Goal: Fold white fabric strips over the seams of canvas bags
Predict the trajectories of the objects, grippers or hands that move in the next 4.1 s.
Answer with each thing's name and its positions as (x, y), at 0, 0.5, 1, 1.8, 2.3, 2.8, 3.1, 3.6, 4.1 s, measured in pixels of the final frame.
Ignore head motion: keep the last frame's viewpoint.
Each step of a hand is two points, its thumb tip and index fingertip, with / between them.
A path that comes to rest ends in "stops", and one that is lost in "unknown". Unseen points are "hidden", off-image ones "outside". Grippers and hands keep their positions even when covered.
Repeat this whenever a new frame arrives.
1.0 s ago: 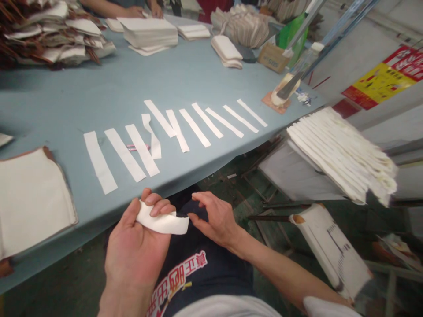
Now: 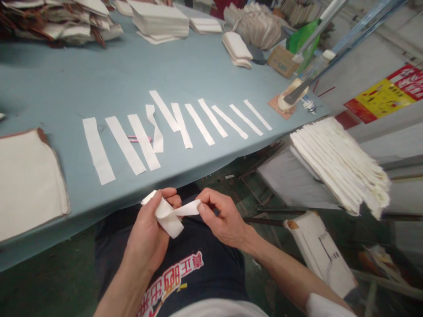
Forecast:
bunch of white fabric strips: (165, 216) (174, 213) (168, 204) (176, 205) (178, 204) (179, 202) (204, 191) (197, 195) (203, 202)
white fabric strip: (188, 210) (196, 202) (186, 207) (208, 177) (231, 140) (254, 152) (230, 182) (230, 190) (232, 200)
left hand: (165, 188)/(173, 192) (188, 200)/(193, 199) (187, 207)/(188, 197) (203, 211)/(206, 214) unknown
right hand: (198, 205)/(201, 214) (206, 193)/(207, 201) (192, 196)/(194, 203) (222, 142)/(209, 165) (250, 95)/(257, 106) (251, 131)/(258, 147) (232, 168)/(232, 184) (248, 174)/(248, 185) (234, 198)/(231, 207)

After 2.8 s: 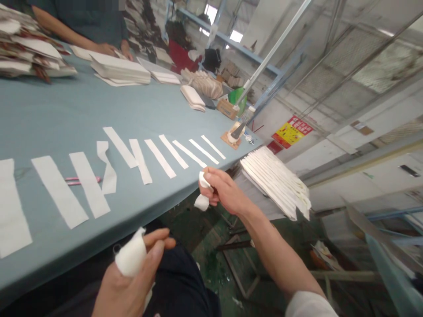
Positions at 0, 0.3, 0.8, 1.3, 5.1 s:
bunch of white fabric strips: (131, 255) (162, 233) (154, 239) (158, 248) hidden
white fabric strip: (203, 189) (184, 218) (178, 230) (178, 242) (170, 136)
left hand: (165, 236)/(163, 226) (191, 232)/(186, 238) (176, 231)/(172, 237) (189, 233)/(183, 252) unknown
right hand: (197, 174)/(207, 184) (183, 208)/(188, 221) (196, 211)/(202, 219) (190, 236)/(189, 246) (192, 123)/(189, 124)

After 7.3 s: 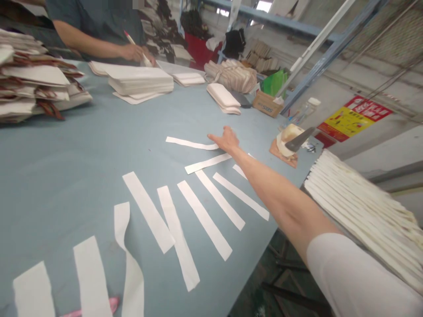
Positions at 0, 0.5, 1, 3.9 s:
white fabric strip: (193, 144) (197, 163) stops
right hand: (210, 136)/(221, 129) (251, 245)/(243, 240) unknown

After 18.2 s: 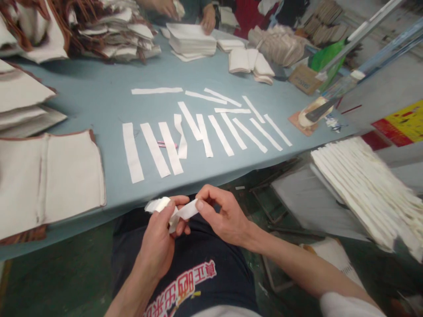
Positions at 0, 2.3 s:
white fabric strip: (187, 210) (148, 100)
right hand: (196, 202)/(199, 210) (182, 97)/(181, 95)

